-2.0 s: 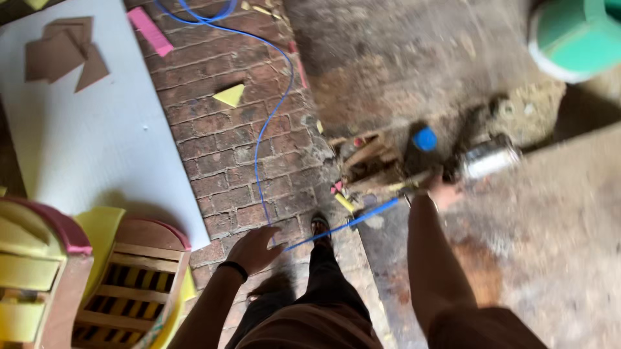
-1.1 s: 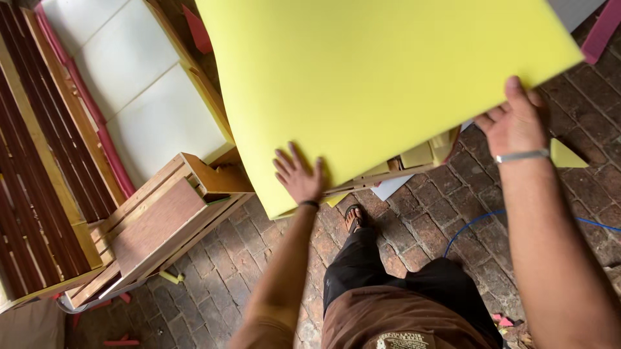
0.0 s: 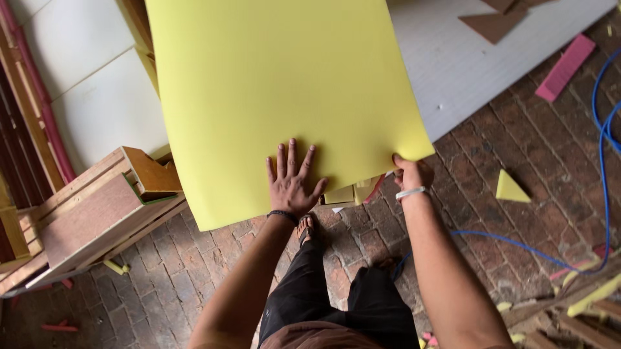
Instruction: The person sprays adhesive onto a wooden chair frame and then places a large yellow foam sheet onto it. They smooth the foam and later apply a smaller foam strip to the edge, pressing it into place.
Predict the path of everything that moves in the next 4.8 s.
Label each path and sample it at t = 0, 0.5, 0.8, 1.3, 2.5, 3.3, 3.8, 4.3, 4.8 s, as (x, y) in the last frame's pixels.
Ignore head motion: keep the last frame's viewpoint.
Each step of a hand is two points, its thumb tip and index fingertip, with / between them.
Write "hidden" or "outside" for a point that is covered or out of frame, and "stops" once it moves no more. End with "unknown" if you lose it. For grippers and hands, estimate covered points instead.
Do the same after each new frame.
large yellow foam sheet: (286, 97) (304, 81) (304, 69) (286, 20) (305, 88) (289, 100) (304, 107) (292, 101) (295, 108)
left hand: (324, 180)/(310, 147) (217, 101)/(192, 97) (271, 55)/(242, 31) (302, 62)/(279, 32) (238, 32)/(213, 19) (394, 102)/(379, 87) (301, 105)/(296, 79) (378, 163)/(381, 130) (344, 170)/(340, 144)
right hand: (396, 155)/(399, 155) (422, 172)/(434, 170) (398, 152)/(410, 118) (181, 105)/(176, 83) (270, 18)/outside (299, 44)/(296, 14) (342, 73)/(340, 39) (339, 68)/(337, 33) (351, 115)/(346, 85)

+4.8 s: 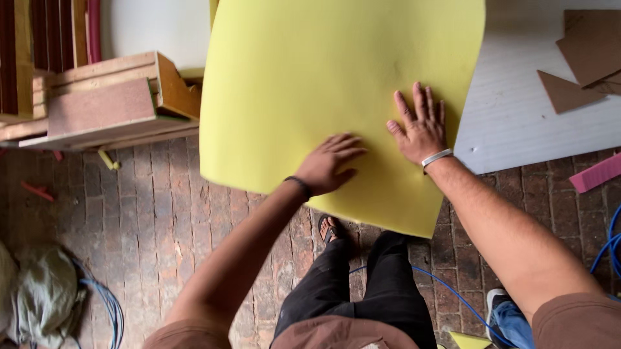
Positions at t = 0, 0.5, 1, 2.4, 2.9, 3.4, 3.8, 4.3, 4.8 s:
large yellow foam sheet: (340, 92) (351, 85) (351, 83) (350, 91) (355, 86) (351, 87) (349, 78) (342, 87) (343, 65)
left hand: (359, 174)/(367, 148) (292, 171)/(308, 153) (308, 184)/(307, 157) (306, 173)/(302, 141) (291, 164)/(293, 164) (287, 169)/(291, 162) (296, 140)/(280, 112) (295, 148)/(278, 120) (255, 105)/(233, 88)
right hand: (390, 124)/(398, 93) (332, 158)/(321, 131) (341, 153)/(329, 126) (342, 166)/(328, 138) (306, 168)/(289, 140) (313, 175)/(294, 150) (305, 180)/(289, 161) (398, 163)/(437, 134) (389, 160)/(427, 134)

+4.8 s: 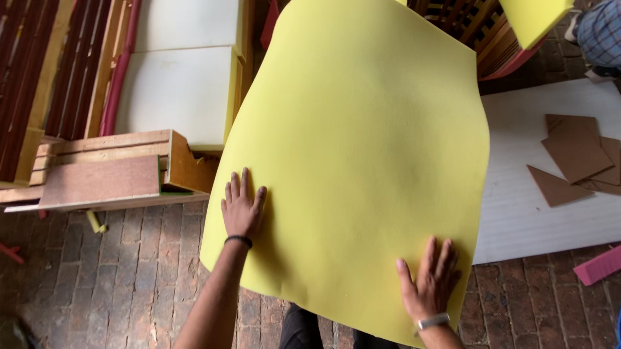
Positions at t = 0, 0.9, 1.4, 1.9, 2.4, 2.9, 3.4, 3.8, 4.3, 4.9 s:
large yellow foam sheet: (354, 160) (377, 129) (384, 131) (365, 140) (355, 149) (337, 156) (337, 157) (337, 155) (338, 154) (334, 175)
left hand: (264, 189)/(243, 170) (303, 56)/(298, 56) (337, 52)/(322, 40) (365, 68)/(344, 54) (426, 122)/(418, 97) (417, 126)/(406, 100) (409, 173)/(402, 136) (400, 167)/(393, 131) (406, 230)/(404, 193) (398, 267)/(398, 228)
right hand: (401, 259)/(438, 233) (372, 209)/(397, 168) (350, 194)/(378, 155) (328, 185)/(350, 149) (318, 176)/(345, 142) (400, 161)/(444, 151) (418, 187)/(417, 193) (410, 221)/(404, 218) (402, 224)/(401, 223) (408, 258)/(410, 255)

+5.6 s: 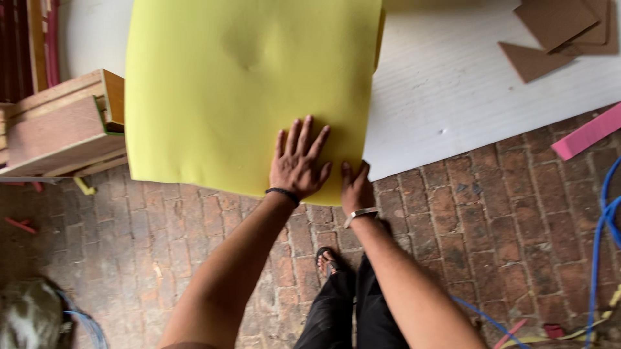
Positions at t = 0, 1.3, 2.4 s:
large yellow foam sheet: (252, 82) (281, 51) (275, 52)
left hand: (330, 162)/(326, 124) (358, 174)/(347, 158) (202, 235)/(212, 230)
right hand: (347, 164)/(357, 160) (278, 166)/(274, 113) (294, 145)/(300, 118)

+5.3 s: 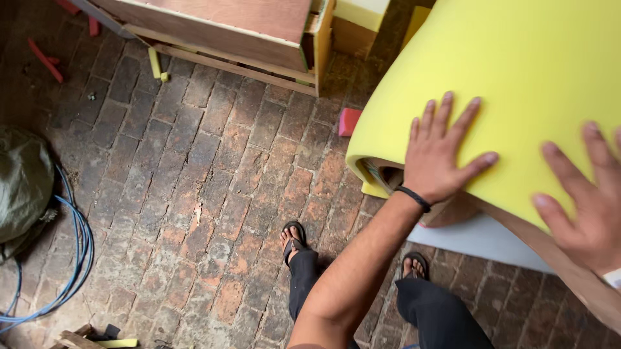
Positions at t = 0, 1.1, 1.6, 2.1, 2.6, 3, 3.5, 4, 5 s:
large yellow foam sheet: (505, 102) outside outside outside outside outside outside outside outside
left hand: (489, 159)/(470, 106) (508, 189)/(512, 138) (455, 191)/(466, 172) (456, 191)/(456, 173) (448, 155)/(445, 141) (446, 179)/(448, 154) (456, 174)/(447, 166) (468, 203)/(467, 180) (462, 291)/(464, 289)
right hand: (538, 198)/(547, 154) (519, 245)/(560, 214) (480, 282)/(503, 268) (454, 320)/(463, 311) (432, 308)/(439, 299) (407, 317)/(414, 306) (417, 302)/(421, 289) (424, 283)/(426, 269) (437, 318)/(443, 308)

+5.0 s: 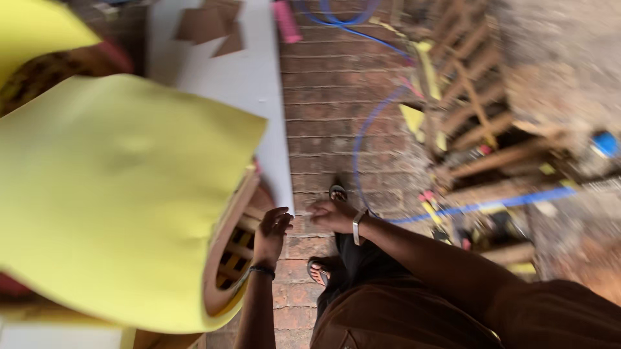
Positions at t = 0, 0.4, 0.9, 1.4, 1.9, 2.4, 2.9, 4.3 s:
left hand: (287, 217)/(289, 210) (379, 193)/(385, 199) (519, 228)/(527, 237) outside (594, 249)/(606, 258) (443, 167)/(453, 153) (382, 77)/(402, 77) outside
right hand: (312, 221)/(310, 211) (393, 191)/(382, 182) (530, 223)/(501, 231) outside/(590, 317) (573, 236)/(539, 249) (439, 153)/(434, 173) (370, 78)/(366, 97) outside

